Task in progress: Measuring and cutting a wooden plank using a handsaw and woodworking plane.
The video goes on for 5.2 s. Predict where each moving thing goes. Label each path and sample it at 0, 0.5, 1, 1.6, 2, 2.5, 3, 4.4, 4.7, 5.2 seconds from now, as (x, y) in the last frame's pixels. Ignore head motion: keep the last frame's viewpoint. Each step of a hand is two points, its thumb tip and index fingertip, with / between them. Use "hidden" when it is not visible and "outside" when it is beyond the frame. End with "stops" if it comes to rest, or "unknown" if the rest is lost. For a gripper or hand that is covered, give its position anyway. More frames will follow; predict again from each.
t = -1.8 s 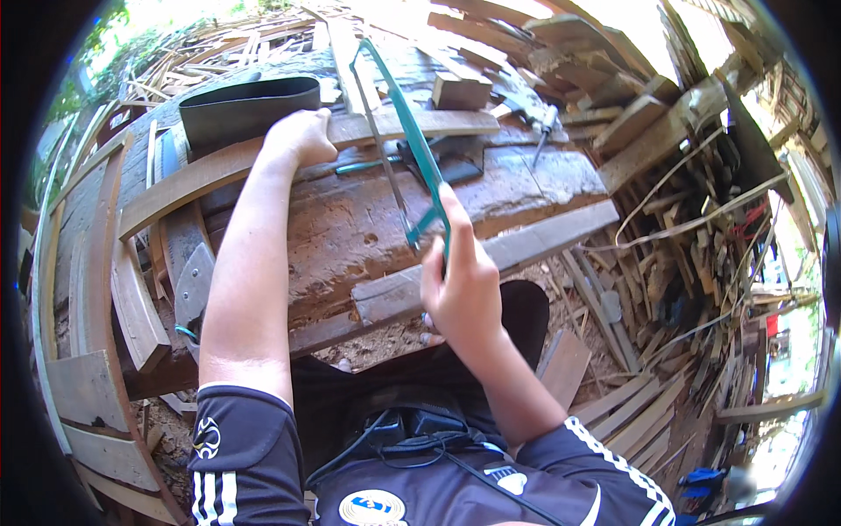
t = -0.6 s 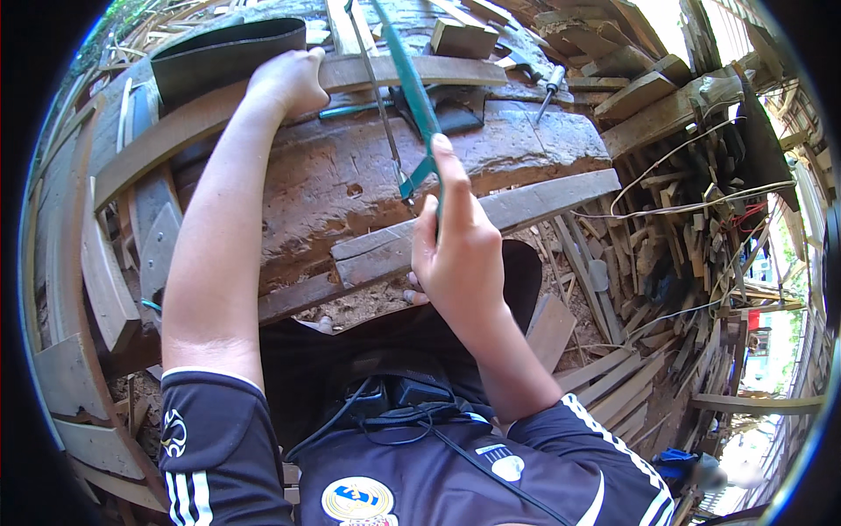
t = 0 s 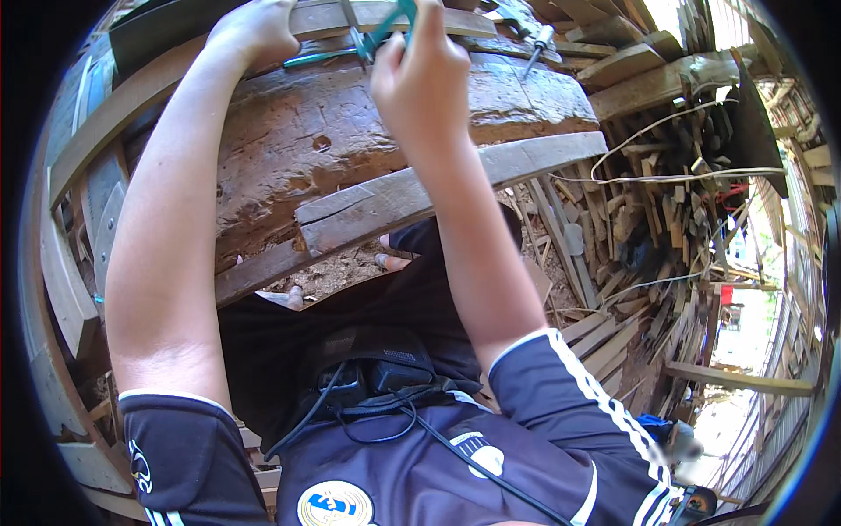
teal hacksaw: (392, 16) (379, 8) (415, 46) (379, 25) (389, 34) (450, 57) (557, 107) (499, 72) stops
left hand: (285, 38)/(294, 6) (285, 44)/(291, 10) (292, 46)/(303, 8) (319, 59)/(349, 5) (294, 66)/(288, 36) (286, 50)/(290, 19) (284, 65)/(279, 35) (278, 59)/(279, 30) (285, 58)/(282, 18) (282, 55)/(284, 7)
right hand: (405, 53)/(422, 3) (392, 63)/outside (427, 106)/(443, 45) (406, 45)/outside (415, 50)/(420, 2) (486, 186)/(514, 119) (575, 208)/(586, 182) outside outside/(370, 5) (359, 4)/(359, 20)

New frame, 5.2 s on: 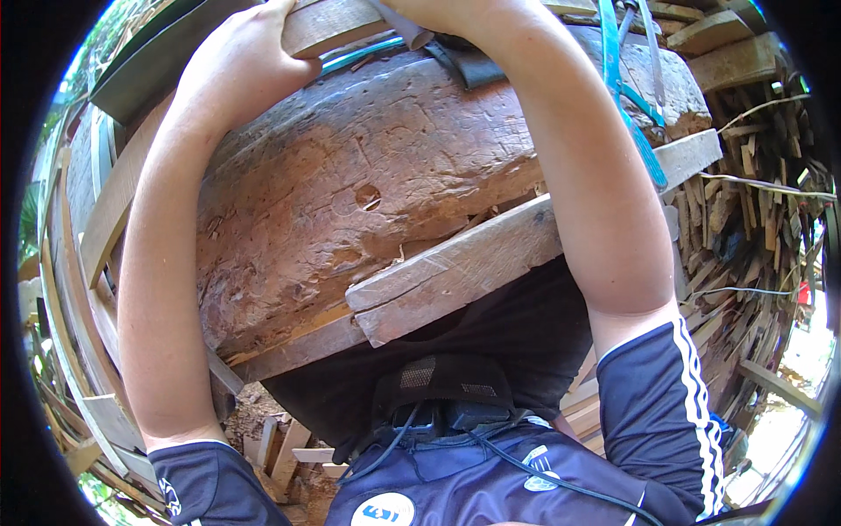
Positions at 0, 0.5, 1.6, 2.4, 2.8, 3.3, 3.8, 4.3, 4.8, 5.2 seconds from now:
small folded piece of brown sandpaper: (407, 29) hidden hidden (400, 83) outside hidden hidden hidden hidden hidden
left hand: (298, 61)/(284, 1) (301, 58)/(281, 18) (296, 67)/(277, 28) (317, 48)/(298, 21) (304, 48)/(297, 1) (307, 45)/(293, 14) (315, 55)/(300, 30) (325, 42)/(321, 9) (318, 49)/(310, 7) (302, 60)/(287, 32)
right hand: outside outside outside (398, 92)/(432, 99) outside outside outside outside outside outside

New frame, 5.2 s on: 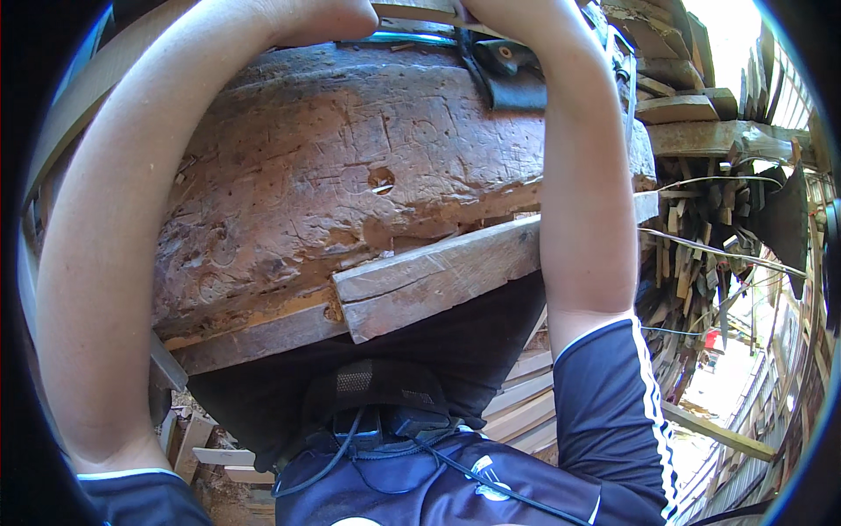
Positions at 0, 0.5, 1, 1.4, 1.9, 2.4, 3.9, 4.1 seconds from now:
left hand: (357, 16)/outside (359, 15)/outside (365, 12)/outside (365, 14)/outside (358, 19)/outside (359, 22)/outside (318, 27)/outside (325, 23)/outside

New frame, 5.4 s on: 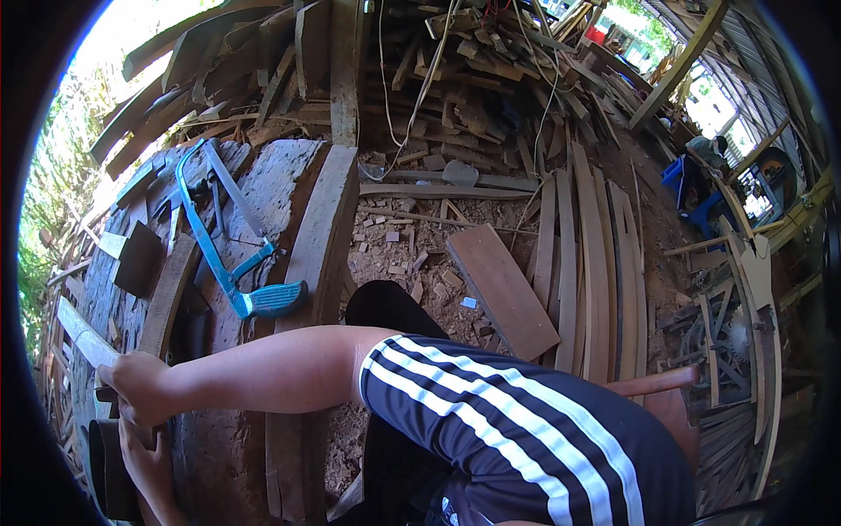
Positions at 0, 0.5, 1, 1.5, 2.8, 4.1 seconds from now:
small folded piece of brown sandpaper: (105, 392) (113, 398) (122, 401) (131, 376) (134, 367) (130, 385)
left hand: (153, 427)/(122, 403) (157, 427)/(125, 401) (165, 420)/(132, 405) (179, 409)/(139, 387) (172, 414)/(133, 394) (166, 418)/(129, 392)
right hand: (130, 404)/(118, 382) (140, 415)/(132, 392) (132, 402)/(127, 389) (139, 375)/(129, 373) (144, 374)/(127, 358) (155, 396)/(141, 383)

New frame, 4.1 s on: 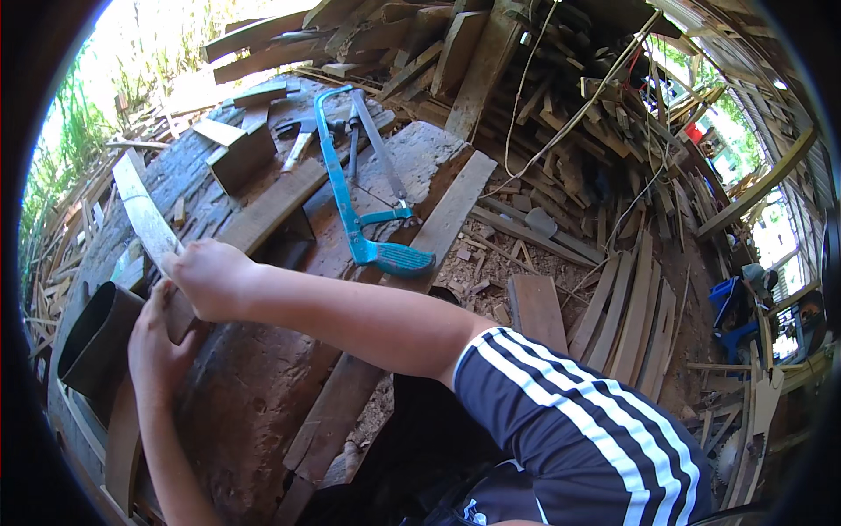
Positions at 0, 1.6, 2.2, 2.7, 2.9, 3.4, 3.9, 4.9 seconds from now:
small folded piece of brown sandpaper: (171, 274) hidden (191, 258) (183, 247) (187, 255) (183, 242) (187, 248) (175, 246)
left hand: (195, 323)/(165, 280) (201, 332)/(170, 277) (218, 314)/(174, 279) (212, 309)/(174, 273) (215, 315)/(175, 280) (223, 311)/(177, 276) (223, 316)/(178, 282) (216, 310)/(168, 274)
right hand: (193, 297)/(184, 277) (190, 261)/(186, 253) (204, 265)/(192, 255) (210, 264)/(198, 248) (208, 266)/(199, 257) (198, 244)/(194, 242) (204, 252)/(199, 250) (187, 256)/(178, 240)

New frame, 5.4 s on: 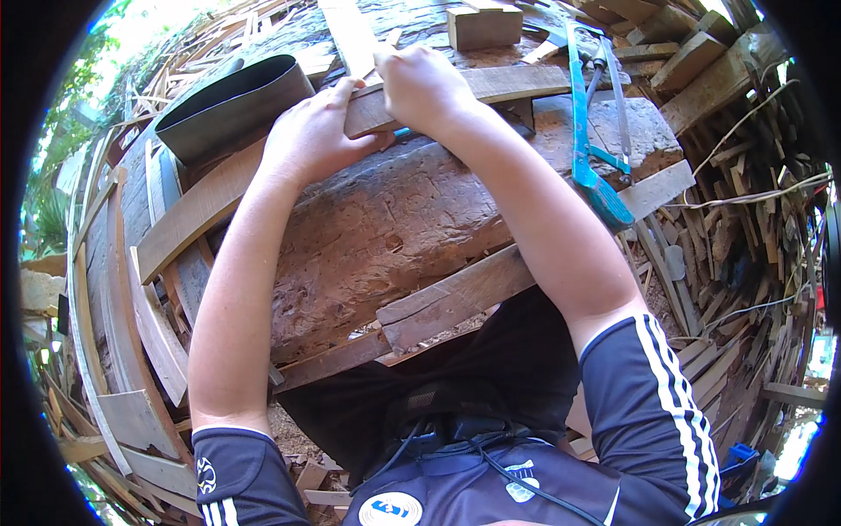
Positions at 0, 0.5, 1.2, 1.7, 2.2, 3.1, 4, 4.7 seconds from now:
small folded piece of brown sandpaper: (376, 68) (377, 73) (386, 63) (402, 71) (402, 64) hidden hidden hidden
left hand: (393, 138)/(355, 84) (390, 135)/(356, 82) (394, 132)/(359, 76) (385, 136)/(353, 91) (388, 132)/(355, 82) (376, 155)/(348, 86) (353, 125)/(345, 77) (343, 110)/(356, 77)
right hand: (391, 85)/(387, 77) (393, 86)/(389, 80) (397, 71)/(402, 67) (411, 81)/(419, 78) (401, 66)/(411, 64) (391, 71)/(394, 71) (408, 86)/(414, 70) (386, 79)/(398, 59)

